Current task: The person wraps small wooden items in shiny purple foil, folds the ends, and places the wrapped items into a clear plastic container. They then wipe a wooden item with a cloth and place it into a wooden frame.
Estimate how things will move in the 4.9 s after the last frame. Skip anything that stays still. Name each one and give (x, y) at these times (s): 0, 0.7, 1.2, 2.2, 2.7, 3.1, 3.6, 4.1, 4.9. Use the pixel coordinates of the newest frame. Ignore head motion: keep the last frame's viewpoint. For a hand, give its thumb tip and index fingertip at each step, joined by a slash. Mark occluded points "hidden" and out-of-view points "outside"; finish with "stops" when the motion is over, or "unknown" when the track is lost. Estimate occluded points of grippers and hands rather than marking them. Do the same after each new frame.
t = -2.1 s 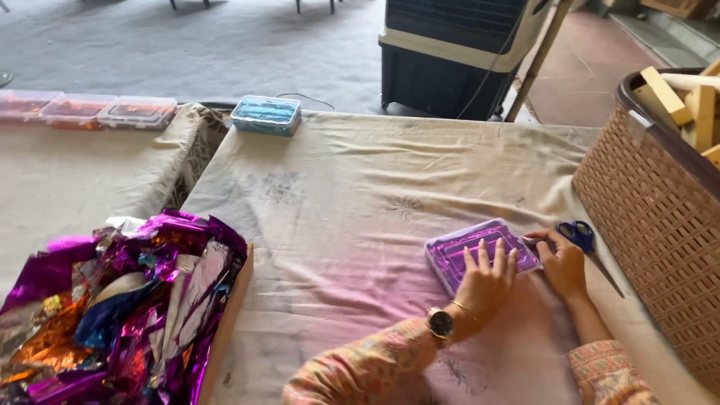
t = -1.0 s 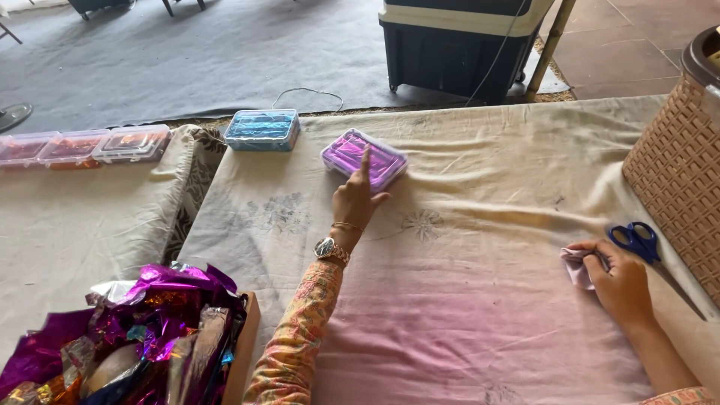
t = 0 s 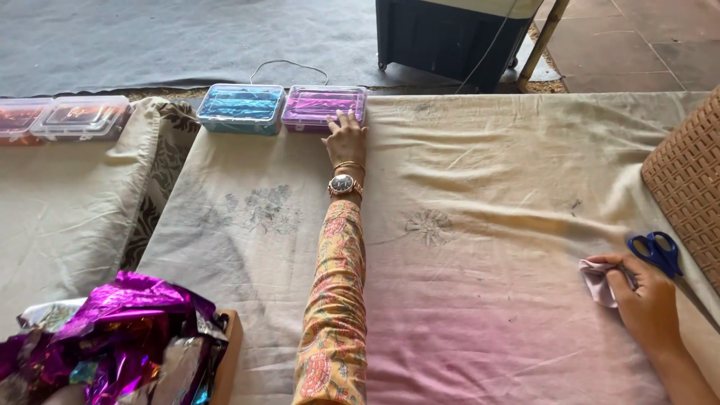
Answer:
small pale pink cloth: (597, 281) (610, 284) (621, 276) (532, 388) (514, 379) (499, 372) (480, 363) (475, 361) (478, 344)
left hand: (369, 128)/(352, 111) (404, 167)/(378, 137) (553, 332)/(583, 305) (537, 343)/(537, 367) unknown
right hand: (616, 270)/(597, 260) (624, 270)/(606, 261) (625, 259)/(612, 253) outside outside outside outside outside outside

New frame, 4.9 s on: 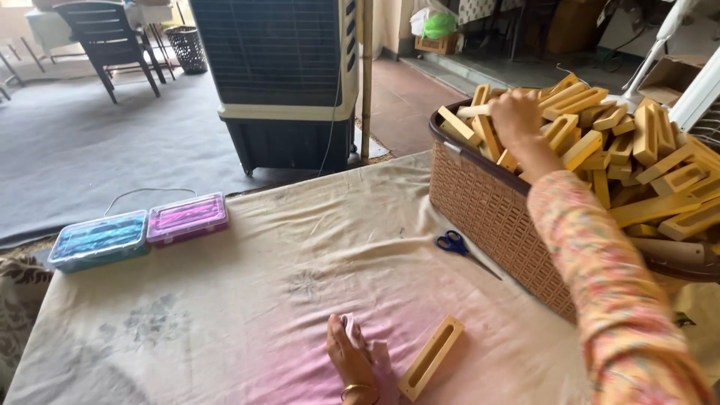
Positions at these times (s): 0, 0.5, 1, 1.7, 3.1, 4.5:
small pale pink cloth: (362, 342) (370, 333) (391, 347) (432, 291) (411, 328) (374, 365)
slotted yellow wooden block: (431, 358) (431, 358) (431, 358) (407, 343) (396, 352) (407, 340)
pale slotted wooden block: (479, 110) (396, 282) (351, 387) stops
left hand: (334, 318)/(353, 320) (337, 316)/(344, 309) (381, 315)/(374, 308) (388, 357)/(382, 352) (388, 385)/(364, 367) (384, 384)/(362, 363)
right hand: (497, 112)/(497, 112) (433, 257)/(429, 250) (401, 331)/(383, 307) (448, 287)/(439, 272) (420, 344)/(407, 334) (398, 384)/(381, 366)

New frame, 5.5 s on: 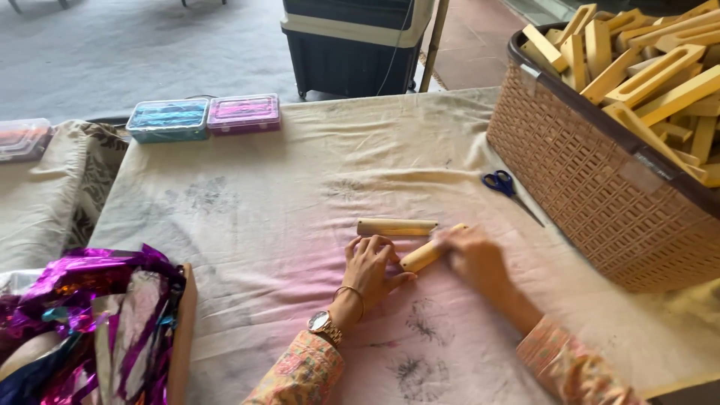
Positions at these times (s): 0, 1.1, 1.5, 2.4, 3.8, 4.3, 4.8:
small pale pink cloth: (441, 240) (404, 247) (408, 246) (437, 241) (405, 255) (411, 253) (431, 245)
slotted yellow wooden block: (431, 250) (445, 243) (441, 240) (441, 243) (435, 238) (433, 241) (430, 242)
right hand: (442, 255)/(428, 243) (425, 259)/(413, 242) (432, 258)/(417, 245) (443, 252)/(434, 245) (433, 262)/(414, 250) (435, 260)/(417, 254) (439, 254)/(429, 246)

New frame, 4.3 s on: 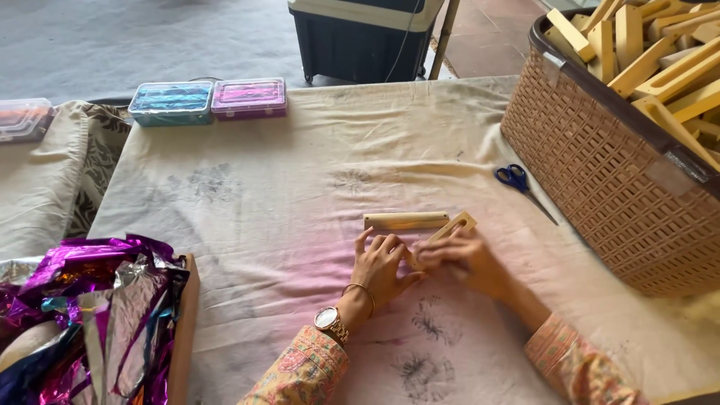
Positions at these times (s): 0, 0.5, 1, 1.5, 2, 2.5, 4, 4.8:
small pale pink cloth: (420, 252) (441, 244) (468, 220) (449, 226) (459, 220) (460, 214) (447, 236) (441, 243)
slotted yellow wooden block: (442, 240) (439, 241) (438, 241) (438, 243) (434, 237) (439, 238) (433, 246) (425, 249)
left hand: (423, 278)/(406, 260) (425, 275)/(406, 257) (423, 273)/(406, 254) (421, 273)/(407, 252) (409, 257)/(409, 249) (414, 259)/(404, 242) (415, 269)/(419, 253) (415, 265)/(408, 243)
right hand: (444, 260)/(426, 253) (448, 253)/(438, 245) (465, 238)/(453, 230) (461, 244)/(444, 228) (474, 232)/(461, 215) (469, 233)/(455, 218) (456, 247)/(445, 234) (442, 251)/(443, 245)

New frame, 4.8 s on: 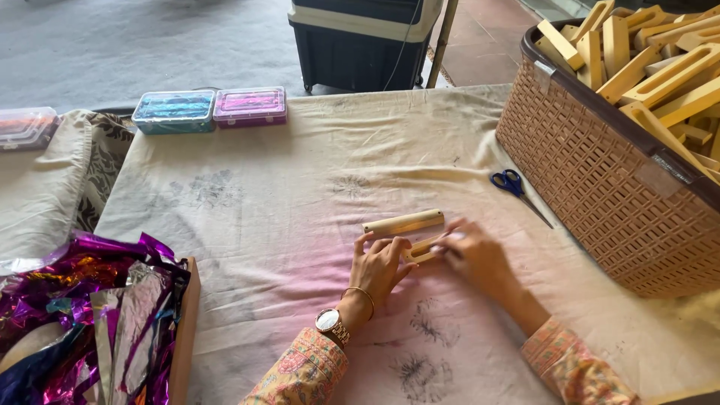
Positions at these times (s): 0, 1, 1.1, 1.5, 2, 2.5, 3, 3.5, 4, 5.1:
small pale pink cloth: (440, 245) (477, 217) (453, 224) (431, 224) (422, 236) (405, 245) (394, 245) (402, 242) (425, 221) (404, 247)
slotted yellow wooden block: (424, 250) (469, 217) (504, 228) stops
pale slotted wooden block: (404, 224) (420, 234) (422, 236) (423, 239) (424, 231) (428, 228) (424, 228) (424, 225) (421, 226) (428, 233)
left hand: (414, 266)/(408, 245) (412, 266)/(405, 238) (416, 273)/(409, 239) (412, 274)/(406, 237) (404, 261)/(389, 244) (403, 263)/(388, 246) (400, 263)/(386, 244) (401, 263)/(388, 246) (399, 251)/(390, 240) (406, 265)/(400, 234)
right hand: (441, 253)/(442, 247) (481, 232)/(476, 204) (464, 239)/(457, 209) (440, 248)/(431, 224) (437, 250)/(426, 231) (434, 247)/(414, 232) (423, 253)/(406, 240) (428, 241)/(412, 228) (439, 235)/(424, 216) (422, 253)/(409, 248)

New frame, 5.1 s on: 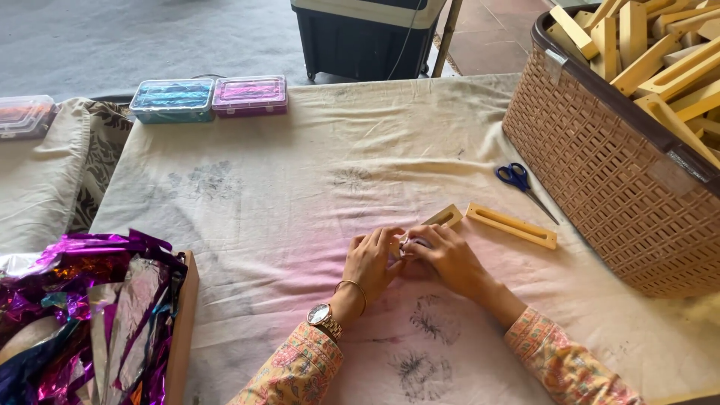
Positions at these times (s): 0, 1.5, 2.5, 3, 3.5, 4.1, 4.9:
small pale pink cloth: (405, 243) (430, 215) (397, 241) (406, 240) (412, 236) (448, 211) (401, 228)
left hand: (406, 261)/(400, 229) (407, 259)/(394, 225) (404, 258)/(395, 222) (406, 261)/(395, 225) (407, 259)/(395, 227) (408, 256)/(395, 229) (397, 245)/(396, 222)
right hand: (423, 249)/(410, 244) (435, 231)/(429, 224) (415, 253)/(402, 243) (419, 247)/(413, 239) (419, 251)/(412, 241) (443, 226)/(437, 221) (424, 239)/(415, 227)

